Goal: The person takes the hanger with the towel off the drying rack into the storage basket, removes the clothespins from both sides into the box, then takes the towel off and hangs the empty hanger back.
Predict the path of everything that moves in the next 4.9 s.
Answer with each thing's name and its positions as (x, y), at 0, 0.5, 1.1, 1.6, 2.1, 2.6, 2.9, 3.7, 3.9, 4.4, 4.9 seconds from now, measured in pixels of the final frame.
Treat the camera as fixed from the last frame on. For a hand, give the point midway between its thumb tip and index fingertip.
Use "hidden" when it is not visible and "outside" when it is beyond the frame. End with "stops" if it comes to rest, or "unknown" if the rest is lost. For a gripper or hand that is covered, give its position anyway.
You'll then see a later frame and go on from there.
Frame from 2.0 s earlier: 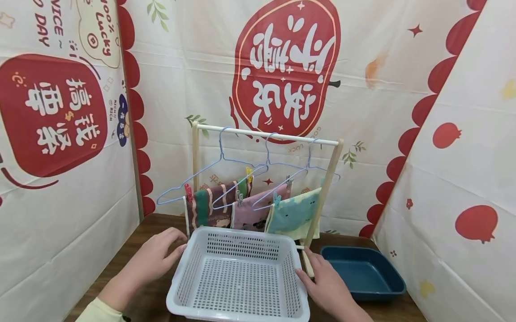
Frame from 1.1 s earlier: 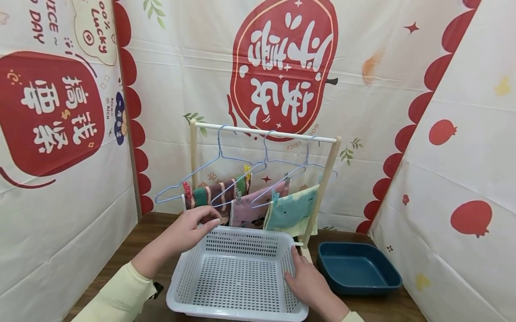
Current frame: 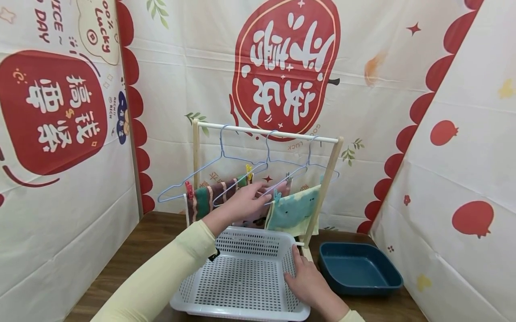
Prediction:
blue wire hanger: (304, 176) (305, 176) (305, 176) (303, 167) (293, 157) (282, 155) (276, 158) (265, 174) (264, 183) (259, 203) (254, 214)
yellow and teal towel: (293, 212) (293, 212) (291, 213) (291, 207) (287, 200) (276, 202) (271, 209) (257, 225) (257, 236) (251, 250) (248, 255)
teal clothespin: hidden hidden hidden hidden (321, 167) (312, 166) (308, 169) (300, 188) (299, 197) (293, 216) (289, 228)
teal clothespin: (277, 198) (277, 196) (276, 196) (274, 189) (265, 181) (251, 179) (244, 181) (223, 193) (222, 202) (217, 220) (214, 232)
left hand: (279, 191) (283, 190) (281, 186) (278, 180) (266, 173) (253, 170) (244, 172) (222, 188) (221, 197) (217, 215) (215, 227)

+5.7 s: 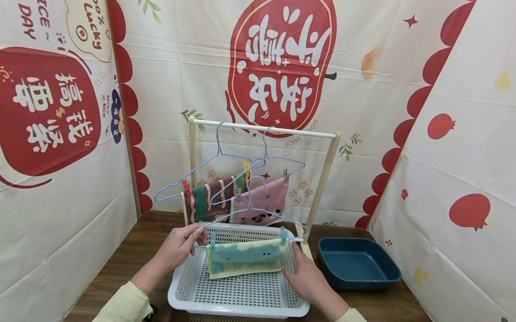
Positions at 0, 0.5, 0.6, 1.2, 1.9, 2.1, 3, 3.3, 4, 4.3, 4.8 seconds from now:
teal clothespin: (283, 235) (282, 237) (281, 237) (283, 237) (284, 236) (283, 236) (282, 241) (283, 243) (283, 241) (286, 237) (297, 234)
right hand: (296, 254) (301, 254) (302, 253) (293, 236) (289, 231) (289, 232) (287, 239) (287, 241) (290, 235) (295, 230) (306, 225)

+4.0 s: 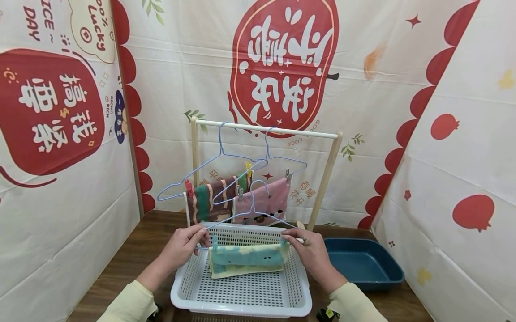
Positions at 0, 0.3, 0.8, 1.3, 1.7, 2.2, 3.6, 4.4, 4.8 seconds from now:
teal clothespin: (285, 241) (287, 237) (298, 234) (312, 232) (326, 230) (328, 234) (330, 246) hidden hidden
right hand: (292, 236) (297, 230) (308, 225) (322, 221) (331, 223) (333, 235) (338, 252) stops

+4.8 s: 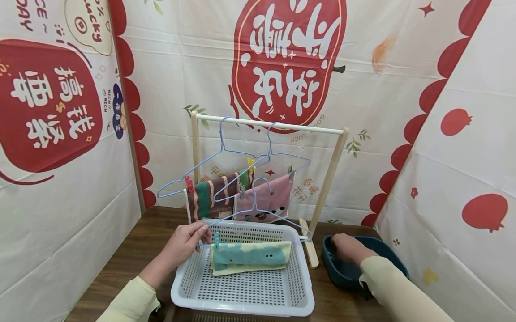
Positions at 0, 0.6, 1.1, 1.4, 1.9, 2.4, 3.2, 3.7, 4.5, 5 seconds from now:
blue wire hanger: (255, 223) (255, 222) (254, 222) (255, 222) (255, 221) (255, 220) (257, 220) (257, 220) (256, 210) (251, 218)
teal clothespin: (217, 240) (217, 239) (217, 239) (217, 239) (217, 238) (217, 239) (217, 235) (219, 239) (229, 221) (256, 212)
right hand: (342, 253) (335, 237) (320, 233) (300, 237) (263, 245) (232, 235) (223, 237) (226, 237) (236, 222) (261, 214)

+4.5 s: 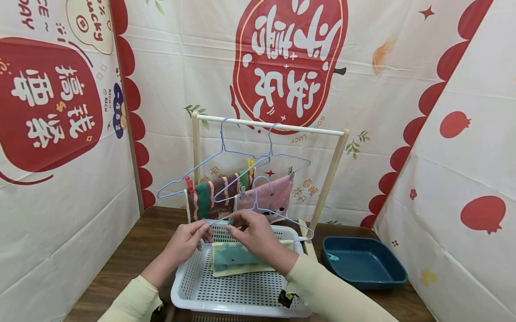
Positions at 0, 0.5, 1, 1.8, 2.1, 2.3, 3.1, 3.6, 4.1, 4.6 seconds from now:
teal clothespin: (230, 222) (256, 213) (296, 208) (340, 219) (338, 227) (337, 232) (334, 246) (332, 250) stops
right hand: (236, 223) (261, 215) (301, 208) (343, 217) (345, 230) (345, 235) (347, 247) (347, 252) stops

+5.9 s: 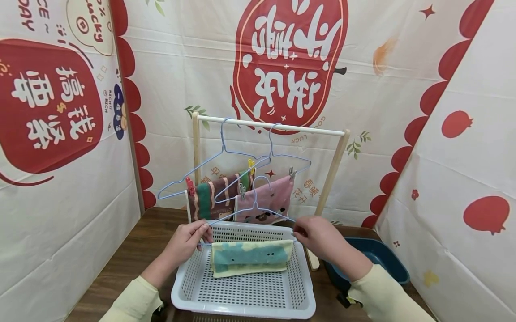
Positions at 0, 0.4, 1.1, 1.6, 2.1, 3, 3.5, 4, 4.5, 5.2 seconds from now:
blue wire hanger: (256, 221) (256, 220) (257, 220) (256, 220) (255, 218) (254, 218) (252, 215) (251, 215) (251, 212) (252, 206)
yellow and teal towel: (252, 257) (250, 257) (247, 258) (247, 258) (248, 256) (249, 255) (250, 252) (252, 251) (255, 249) (257, 245)
right hand: (303, 236) (273, 243) (258, 245) (259, 246) (258, 243) (260, 236) (260, 229) (262, 224) (264, 219) (269, 210)

